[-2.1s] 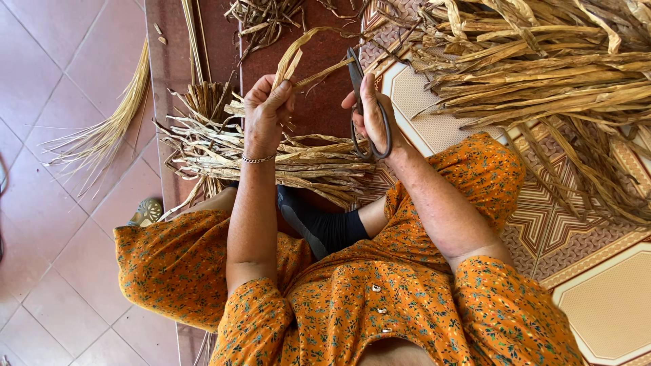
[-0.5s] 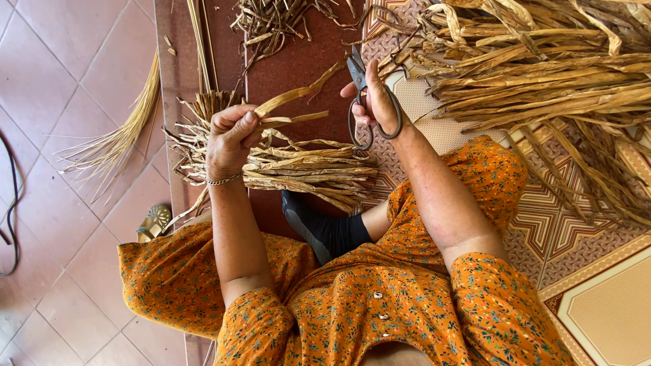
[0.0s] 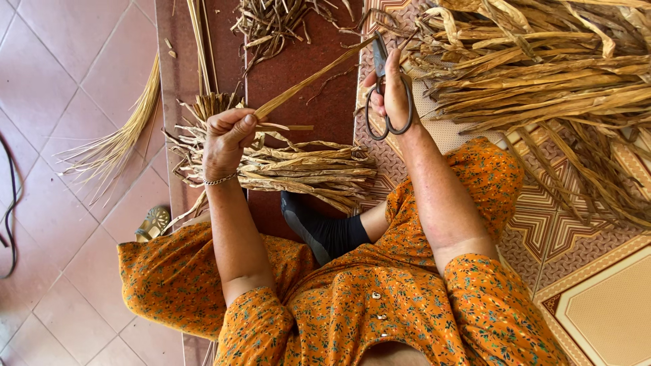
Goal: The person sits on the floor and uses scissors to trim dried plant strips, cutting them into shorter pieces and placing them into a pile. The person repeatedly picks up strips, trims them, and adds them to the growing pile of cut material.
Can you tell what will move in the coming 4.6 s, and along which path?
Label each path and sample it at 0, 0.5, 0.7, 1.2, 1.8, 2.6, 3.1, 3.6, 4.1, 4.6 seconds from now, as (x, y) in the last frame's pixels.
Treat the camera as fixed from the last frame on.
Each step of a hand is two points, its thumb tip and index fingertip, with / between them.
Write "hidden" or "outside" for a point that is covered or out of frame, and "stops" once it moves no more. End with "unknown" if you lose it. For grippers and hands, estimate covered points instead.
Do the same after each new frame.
black metal scissors: (384, 87) (414, 79) (403, 89) (376, 102) (394, 85) (439, 96) (504, 102) (596, 111) (634, 112) (650, 109)
flat tan dried strip: (290, 94) (315, 98) (306, 96) (293, 96) (275, 81) (235, 165) (248, 148) (276, 126) stops
left hand: (249, 117)/(255, 115) (283, 120)/(288, 120) (278, 114)/(283, 111) (273, 111)/(278, 106) (258, 106)/(260, 97) (138, 172)/(144, 162) (216, 164)/(208, 164) (402, 128)/(404, 123) (456, 108)/(456, 105) (474, 109)/(486, 100)
right hand: (400, 54)/(370, 85) (432, 56)/(394, 71) (418, 62)/(383, 84) (380, 75)/(362, 102) (406, 54)/(378, 63) (446, 63)/(433, 84) unknown

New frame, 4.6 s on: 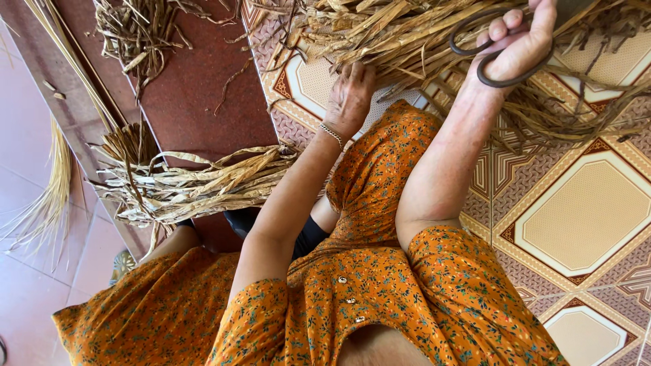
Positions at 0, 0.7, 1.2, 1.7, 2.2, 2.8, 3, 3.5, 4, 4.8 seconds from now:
black metal scissors: (509, 41) (477, 42) (411, 52) (404, 42) (294, 96) (265, 98) (261, 99) (259, 101) (265, 97) (287, 68)
thin tan dried strip: hidden (258, 110) (229, 114) (206, 125) (194, 71) (174, 83) (174, 83) (174, 83) (193, 86) (144, 94)
left hand: (364, 82)/(371, 71) (187, 145)/(187, 140) (182, 145)/(183, 121) (300, 86)/(303, 86) (203, 94)/(213, 87) (188, 111)/(196, 104) (187, 111)/(197, 104) (186, 110)/(196, 103) (197, 118)/(207, 112) (159, 122)/(144, 99)
right hand: (558, 0)/(533, 10) outside/(490, 11) outside/(412, 25) outside/(407, 4) (280, 90)/(275, 97) (247, 87)/(256, 102) (242, 89)/(254, 102) (242, 95)/(250, 106) (246, 97)/(257, 88) (268, 56)/(274, 64)

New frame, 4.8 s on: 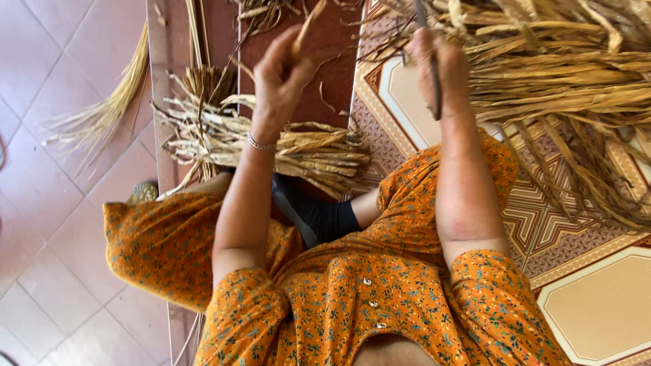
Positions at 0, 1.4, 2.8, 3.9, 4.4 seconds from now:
black metal scissors: (429, 56) (467, 89) (502, 66) (622, 95) (634, 103)
few long dried strips: hidden hidden hidden (513, 72) (468, 73)
left hand: (305, 57)/(304, 31) (292, 104)/(268, 63) (317, 19)/(315, 13) (463, 69)/(466, 67) (399, 71)/(401, 64)
right hand: (425, 37)/(414, 49) (476, 46)/(461, 71) (521, 10)/(493, 46) outside outside

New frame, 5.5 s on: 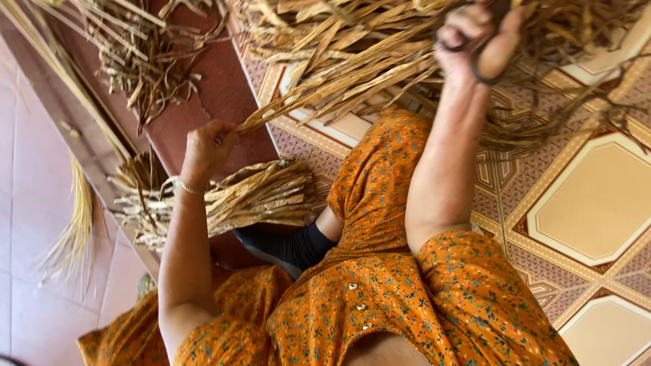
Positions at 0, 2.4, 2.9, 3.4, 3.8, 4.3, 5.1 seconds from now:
black metal scissors: (482, 37) hidden (537, 29) (560, 36) (578, 41) (460, 147) (446, 146)
few long dried strips: (325, 89) (338, 69) (330, 59) (365, 42) (365, 42) hidden hidden
large tied bundle of dried strips: (392, 46) (392, 46) (392, 46) (392, 46) (392, 46) (420, 4) (373, 25)
left hand: (232, 132)/(232, 126) (191, 146)/(195, 141) (201, 106)/(201, 103) (294, 100)/(291, 74) (394, 88)/outside outside (363, 62)/outside

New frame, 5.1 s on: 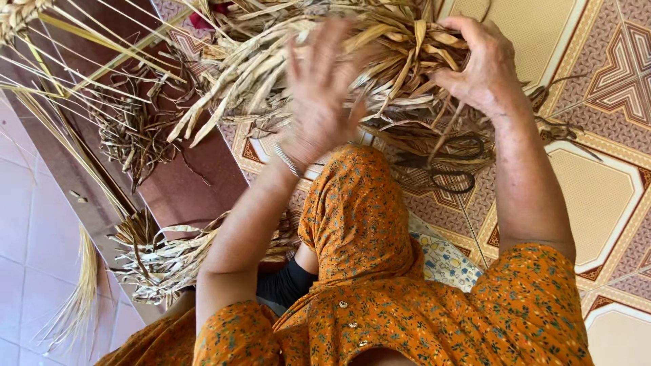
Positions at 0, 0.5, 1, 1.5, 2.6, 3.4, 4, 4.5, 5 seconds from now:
large tied bundle of dried strips: (356, 63) (352, 61) (367, 60) (372, 56) (335, 68) (336, 68) (328, 72) (333, 73) (346, 68)
left hand: (354, 94)/(361, 35) (359, 58)/(354, 31) (355, 43)/(358, 26) (360, 32)/(360, 18) (316, 85)/(323, 71) (307, 116)/(284, 88) (361, 88)/(336, 84) (343, 117)/(351, 112) (356, 184)/(359, 177)
right hand: (434, 76)/(445, 23) (441, 47)/(437, 17) (412, 74)/(417, 85) (433, 68)/(459, 23) (401, 73)/(419, 31) (401, 53)/(416, 47) (420, 52)/(423, 69) (393, 67)/(407, 41) (424, 31)/(428, 26)

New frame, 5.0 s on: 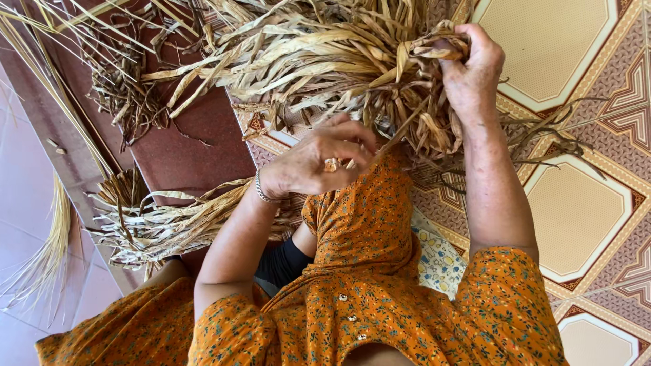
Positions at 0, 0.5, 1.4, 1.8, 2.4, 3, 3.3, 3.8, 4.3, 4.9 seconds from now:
large tied bundle of dried strips: (356, 63) (357, 64) (368, 68) (368, 66) (370, 66) (357, 69) (368, 76) (361, 65) (355, 72) (335, 76)
dark brown dried strip: (399, 132) (362, 99) (239, 103) (170, 62) hidden hidden hidden hidden hidden hidden
left hand: (360, 177)/(364, 170) (313, 112)/(309, 123) (193, 115)/(196, 124) (198, 102)/(124, 72) (390, 90)/(403, 12) (390, 83)/(384, 9) (376, 97)/(377, 22) (375, 102)/(384, 85) (359, 83)/(356, 77) (334, 92)/(331, 89)
right hand: (439, 38)/(444, 34) (439, 36)/(445, 28) (470, 31)/(465, 16) (471, 29)/(469, 4) (451, 55)/(485, 3) (423, 85)/(444, 30) (426, 81)/(429, 52) (416, 72)/(421, 51) (388, 100)/(419, 30) (366, 83)/(384, 17)

